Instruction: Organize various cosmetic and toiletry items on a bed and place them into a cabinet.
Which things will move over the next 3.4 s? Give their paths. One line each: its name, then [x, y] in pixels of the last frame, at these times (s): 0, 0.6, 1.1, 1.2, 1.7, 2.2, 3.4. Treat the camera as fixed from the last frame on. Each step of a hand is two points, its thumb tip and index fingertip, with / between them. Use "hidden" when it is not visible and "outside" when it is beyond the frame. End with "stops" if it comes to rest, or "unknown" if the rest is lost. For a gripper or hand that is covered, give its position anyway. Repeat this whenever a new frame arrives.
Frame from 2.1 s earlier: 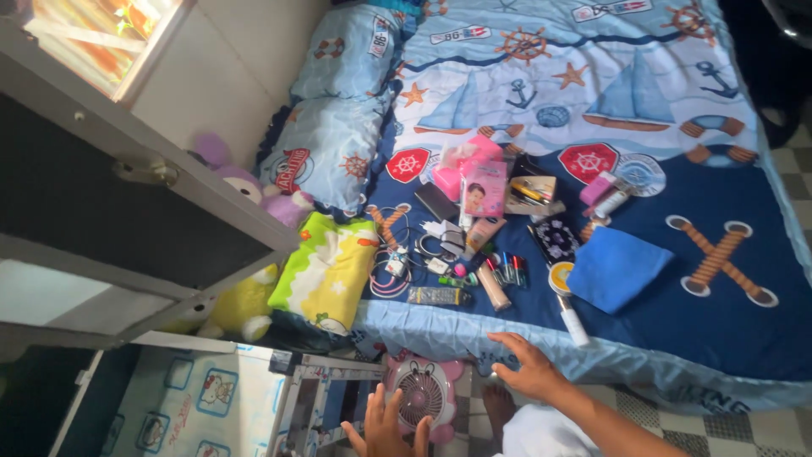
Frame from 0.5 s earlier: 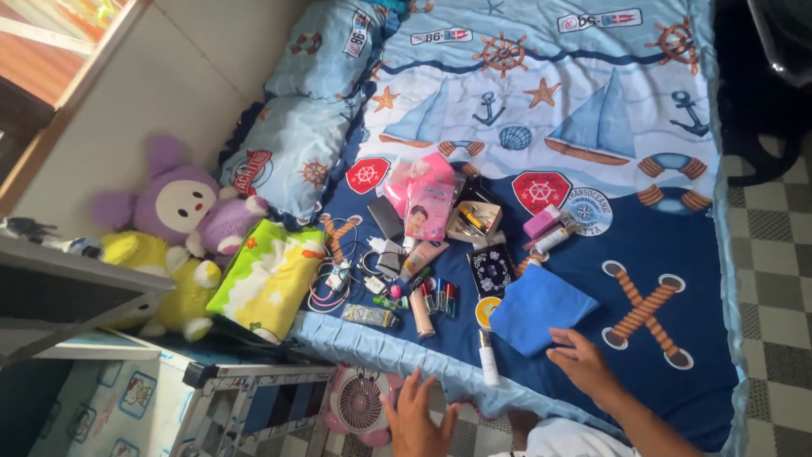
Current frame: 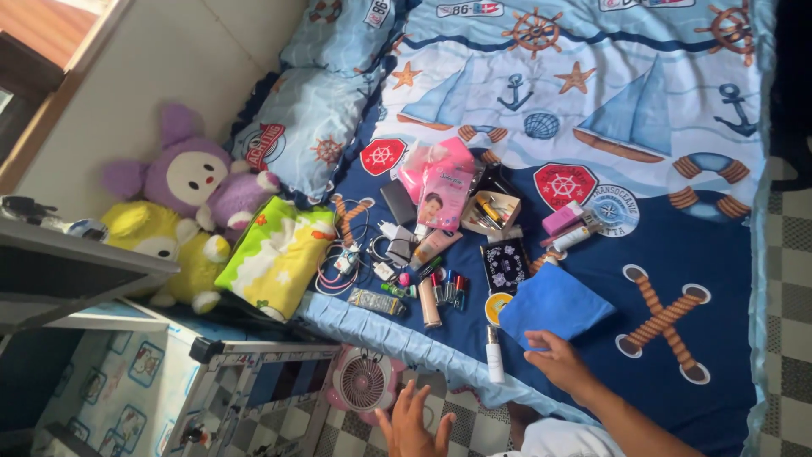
left hand: [451, 420]/[423, 386] [453, 421]/[425, 389] [449, 425]/[420, 396] [450, 425]/[421, 397] [453, 425]/[425, 394] [526, 408]/[510, 415] [461, 412]/[439, 393]
right hand: [528, 355]/[527, 335] [537, 347]/[535, 331] [524, 332]/[522, 320] [523, 333]/[521, 322] [551, 343]/[551, 334] [554, 345]/[552, 349] [558, 342]/[555, 346]

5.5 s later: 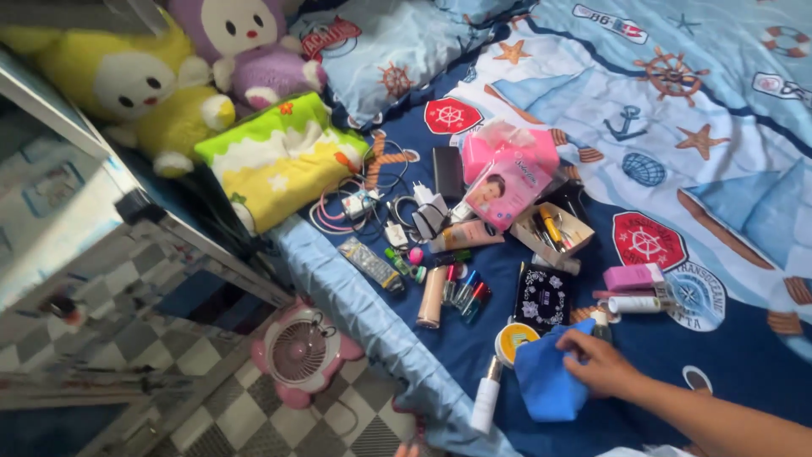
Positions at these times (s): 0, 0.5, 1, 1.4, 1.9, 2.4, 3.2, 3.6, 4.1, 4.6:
blue cloth: [553, 374] [553, 378] [586, 398] outside stops
shallow beige box: [552, 232] [550, 247] [569, 273] [555, 383] [549, 405] [553, 405] [530, 421] stops
yellow mascara tube: [552, 228] [552, 228] [587, 269] [596, 395] [629, 449] [634, 392] outside stops
bunch of makeup pencils and tools: [540, 230] [540, 230] [558, 278] [551, 391] [544, 413] [552, 408] [554, 444] [530, 434] [546, 432] [573, 376]
small orange makeup tools: hidden hidden hidden hidden hidden [538, 430] [513, 438] [514, 444] [511, 430] [517, 445]
right hand: [565, 362]/[562, 349] [580, 263]/[591, 250] [590, 281]/[592, 263] [582, 367]/[568, 347] [566, 409]/[565, 385] [563, 348]/[565, 337] [559, 449]/[537, 411] [536, 442]/[507, 414] [543, 439]/[517, 411] [562, 370]/[532, 351]

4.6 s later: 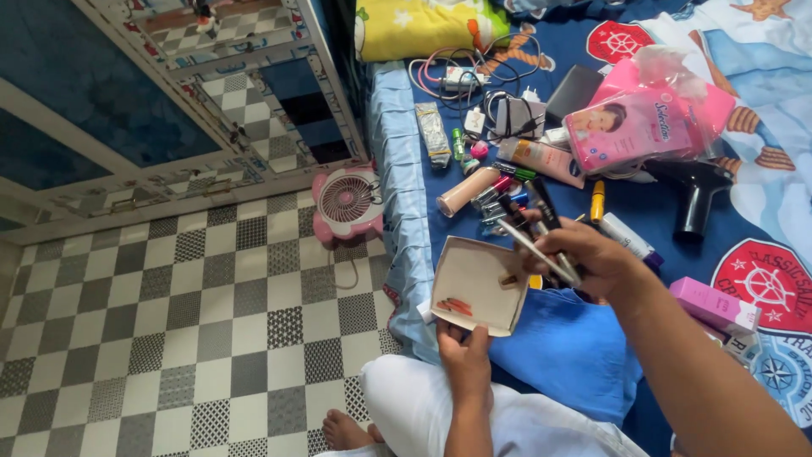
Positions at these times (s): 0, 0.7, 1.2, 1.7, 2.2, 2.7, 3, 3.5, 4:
shallow beige box: [480, 286] [463, 288] [458, 287] [457, 283] [469, 286] [481, 287] stops
bunch of makeup pencils and tools: [540, 236] [482, 235] stops
small gold sharpener: [509, 281] [488, 283] [483, 282] [476, 279] [517, 275] [561, 270] stops
small orange makeup tools: [455, 306] [440, 312] [435, 311] [439, 309] [442, 307] [455, 303] [467, 304] [448, 306] [443, 299]
left hand: [484, 326]/[452, 303] [466, 326]/[438, 310] [460, 325]/[433, 310] [466, 324]/[436, 308] [453, 319]/[442, 298] [465, 322]/[459, 301] [463, 320]/[458, 300] stops
right hand: [538, 241]/[522, 219] [492, 250]/[478, 221] [498, 248]/[496, 222] [479, 290]/[473, 281] [551, 274]/[553, 263] [461, 311]/[466, 291] [466, 312]/[478, 303] [465, 320]/[468, 313] [477, 325]/[475, 314]

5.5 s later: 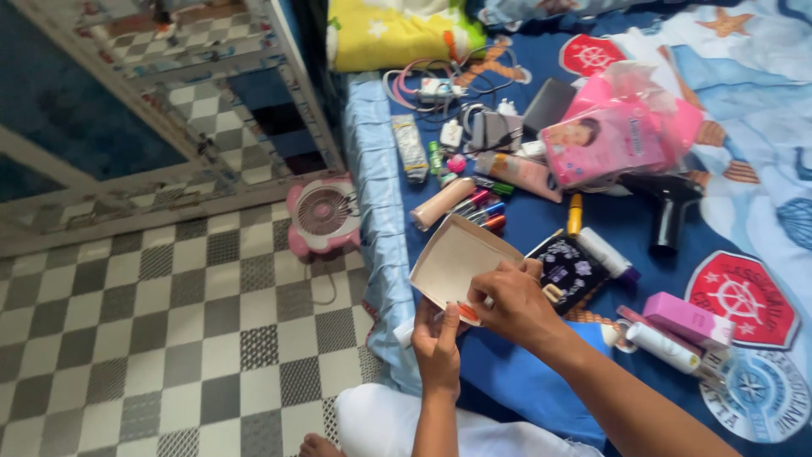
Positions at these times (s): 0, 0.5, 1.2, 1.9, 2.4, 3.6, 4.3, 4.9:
shallow beige box: [467, 267] [571, 256] [597, 297] [581, 313] [577, 303] [565, 292] stops
small orange makeup tools: [467, 311] [558, 294] [586, 332] [572, 340] [563, 351] [557, 333] stops
left hand: [451, 303]/[440, 282] [540, 281]/[513, 259] [568, 325]/[544, 301] [560, 329]/[535, 306] [551, 332]/[525, 309] [545, 325]/[520, 303] stops
right hand: [475, 303]/[479, 303] [624, 281]/[623, 268] [614, 339]/[614, 320] [544, 285]/[540, 269] [486, 269]/[483, 266] [567, 316]/[573, 311] [559, 320]/[563, 316] [558, 317]/[558, 307]

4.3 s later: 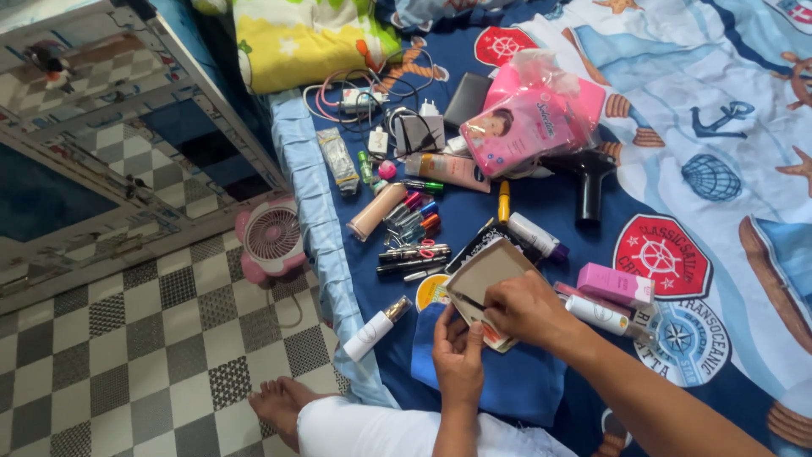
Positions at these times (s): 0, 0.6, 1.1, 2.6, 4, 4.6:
thin black makeup tool: [471, 301] [469, 297] [485, 309] [483, 308] hidden [482, 309]
metal eyelash curler with pink handles: [417, 250] [417, 250] [417, 250] [400, 239] [457, 285] [472, 301]
right hand: [488, 315]/[492, 310] [488, 311]/[488, 302] [443, 255]/[447, 246] [410, 252]/[408, 250] [474, 298]/[478, 292] [447, 266]/[447, 259]

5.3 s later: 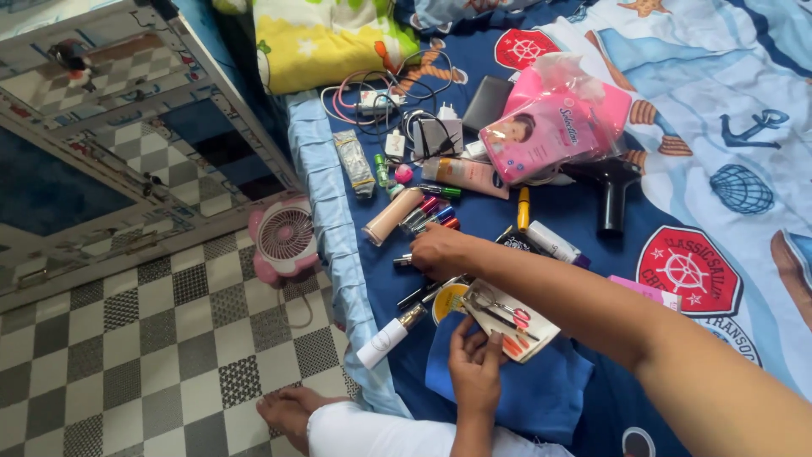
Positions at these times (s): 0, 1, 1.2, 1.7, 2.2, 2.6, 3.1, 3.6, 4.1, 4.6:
shallow beige box: [514, 311] [510, 297] [517, 298] [441, 306] [399, 323] [400, 318] [418, 316] [416, 313] [421, 323] [427, 328]
small orange makeup tools: [513, 344] [507, 337] [506, 337] [442, 341] [407, 356] [408, 355] [419, 353] [421, 356] [426, 361] [429, 367]
thin black makeup tool: [505, 320] [499, 313] [501, 313] [436, 322] [402, 339] [401, 336] [412, 333] [411, 335] [418, 339] [422, 344]
metal eyelash curler with pink handles: [497, 307] [492, 297] [492, 299] [422, 311] [386, 330] [387, 326] [401, 323] [401, 325] [410, 326] [414, 330]
left hand: [497, 333]/[475, 315] [492, 328]/[474, 311] [491, 329]/[474, 312] [426, 351]/[407, 333] [391, 367]/[368, 355] [391, 367]/[370, 353] [401, 366]/[381, 347] [404, 361]/[380, 343] [406, 362]/[386, 341] [405, 363]/[391, 340]
right hand: [433, 270]/[430, 268] [513, 288]/[515, 274] [555, 260]/[561, 245] [603, 247]/[601, 241] [532, 232]/[538, 220] [509, 203]/[520, 191] [501, 297]/[502, 277] [434, 360]/[425, 343] [415, 307]/[413, 294] [414, 313]/[403, 302]

